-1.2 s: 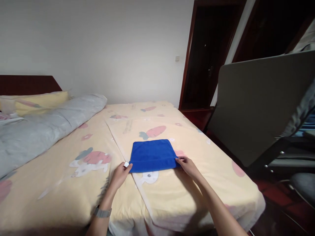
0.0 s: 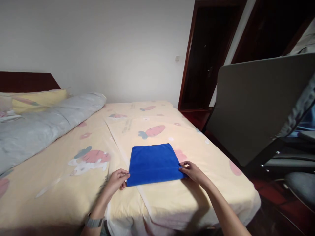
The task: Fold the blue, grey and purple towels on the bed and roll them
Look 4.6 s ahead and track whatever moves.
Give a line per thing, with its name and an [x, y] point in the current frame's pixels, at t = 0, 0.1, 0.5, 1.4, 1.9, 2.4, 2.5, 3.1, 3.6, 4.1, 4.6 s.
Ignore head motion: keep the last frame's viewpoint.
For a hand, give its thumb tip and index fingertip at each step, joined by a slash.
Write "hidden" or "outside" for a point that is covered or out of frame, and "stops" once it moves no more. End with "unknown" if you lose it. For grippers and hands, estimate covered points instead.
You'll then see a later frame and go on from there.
plain blue towel: [154, 165] [154, 164] [154, 164] [154, 157] [153, 156] [155, 173] [155, 174] [155, 170] [154, 165] [153, 159] [153, 162]
left hand: [132, 172]/[129, 174] [132, 173]/[129, 176] [129, 176]/[130, 172] [131, 162]/[131, 165] [133, 157]/[130, 160] [130, 179]/[130, 178] [129, 180]/[129, 180] [127, 181]/[131, 173] [131, 168]/[132, 162] [130, 163]/[133, 158] [130, 168]/[135, 162]
right hand: [178, 167]/[181, 166] [179, 169]/[181, 166] [183, 174]/[177, 169] [177, 157]/[177, 158] [177, 156]/[176, 152] [184, 176]/[182, 174] [185, 177]/[182, 176] [184, 177]/[179, 170] [179, 164]/[175, 158] [176, 159]/[171, 153] [175, 165]/[169, 156]

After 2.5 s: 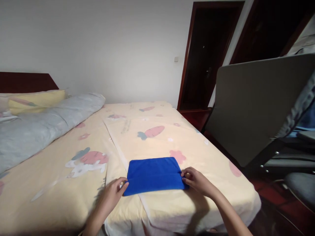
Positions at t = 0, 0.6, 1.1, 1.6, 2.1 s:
plain blue towel: [154, 175] [154, 172] [153, 166] [152, 160] [152, 163]
left hand: [127, 182]/[128, 182] [126, 182]/[129, 175] [129, 170]/[131, 164] [129, 164]/[132, 159] [129, 170]/[134, 164]
right hand: [185, 179]/[182, 177] [184, 179]/[178, 171] [178, 165]/[174, 159] [175, 160]/[170, 154] [175, 166]/[169, 157]

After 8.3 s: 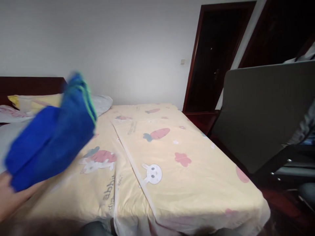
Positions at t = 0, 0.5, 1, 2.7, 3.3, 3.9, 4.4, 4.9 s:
plain blue towel: hidden [101, 156] [99, 159] [171, 183] [167, 195] [156, 185] [166, 226] outside
stack of green-striped blue and purple towels: hidden [115, 176] [121, 175] hidden [87, 175] stops

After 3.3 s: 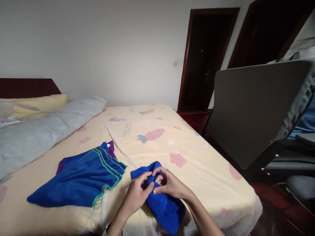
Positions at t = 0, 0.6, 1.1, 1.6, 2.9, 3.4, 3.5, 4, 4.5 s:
plain blue towel: [161, 200] [148, 191] outside outside [166, 227] [151, 64] [155, 90] [150, 154] [151, 161]
left hand: [153, 182]/[154, 174] [104, 173]/[108, 169] [58, 185]/[65, 183] outside [81, 135]/[82, 139] [87, 12]/[90, 14] [102, 80]/[102, 76] [128, 181]/[130, 181] [129, 190]/[130, 192]
right hand: [154, 194]/[153, 176] [185, 159]/[180, 156] [262, 185]/[254, 175] unknown

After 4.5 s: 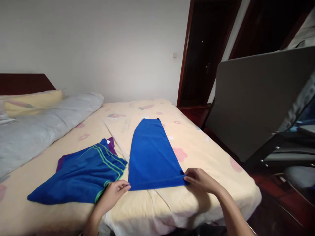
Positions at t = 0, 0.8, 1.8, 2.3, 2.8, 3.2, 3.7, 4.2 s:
left hand: [131, 185]/[132, 187] [133, 186]/[134, 189] [131, 193]/[137, 190] [131, 180]/[133, 174] [132, 176]/[132, 172] [134, 177]/[130, 179] [134, 173]/[131, 172] [133, 186]/[132, 187]
right hand: [184, 176]/[185, 179] [187, 180]/[189, 181] [191, 190]/[181, 181] [184, 168]/[182, 169] [184, 169]/[182, 167] [183, 169]/[184, 168] [182, 168]/[183, 171] [186, 178]/[188, 175]

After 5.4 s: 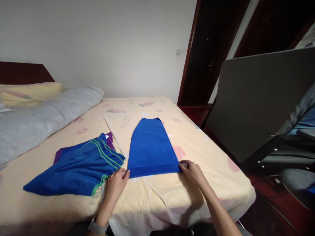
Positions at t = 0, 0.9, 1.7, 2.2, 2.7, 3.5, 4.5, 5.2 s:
plain blue towel: [152, 149] [151, 149] [154, 157] [154, 157] [154, 156] [153, 150] [154, 150] [155, 155]
right hand: [181, 164]/[179, 163] [180, 163]/[180, 166] [188, 176]/[188, 177] [189, 176]/[190, 177] [192, 184]/[181, 177] [180, 164]/[182, 168] [181, 163]/[182, 161] [185, 171]/[185, 169]

